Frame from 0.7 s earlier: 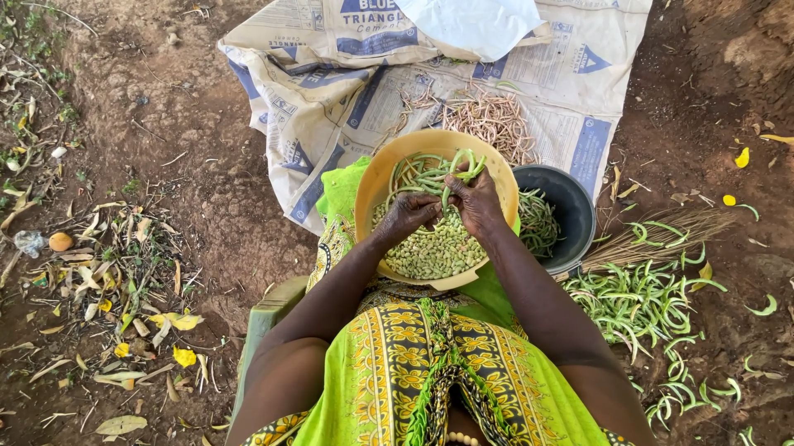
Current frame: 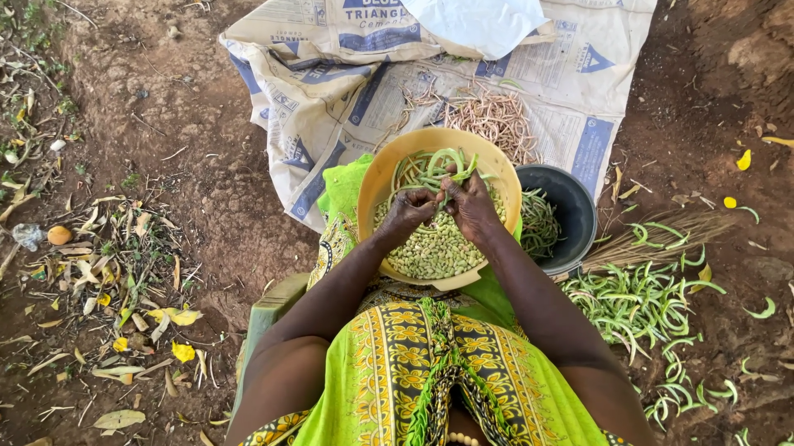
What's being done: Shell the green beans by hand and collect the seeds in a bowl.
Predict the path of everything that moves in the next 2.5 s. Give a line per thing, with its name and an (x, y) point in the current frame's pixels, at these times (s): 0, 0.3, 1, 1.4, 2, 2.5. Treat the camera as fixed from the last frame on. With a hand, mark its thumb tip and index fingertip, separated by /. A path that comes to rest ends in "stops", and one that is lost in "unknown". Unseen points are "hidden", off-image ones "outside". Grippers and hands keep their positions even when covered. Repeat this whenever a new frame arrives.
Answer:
handful of green bean pods: (455, 173) (453, 178) (441, 176) (448, 175) (455, 177) (473, 156)
left hand: (441, 204)/(442, 207) (434, 193)/(433, 199) (431, 194)/(432, 192) (438, 193)/(437, 186) (415, 195)/(411, 191) (366, 190)/(366, 167)
right hand: (442, 179)/(450, 170) (432, 191)/(443, 179) (429, 197)/(438, 182) (447, 179)/(444, 167) (444, 177)/(444, 195) (481, 160)/(476, 161)

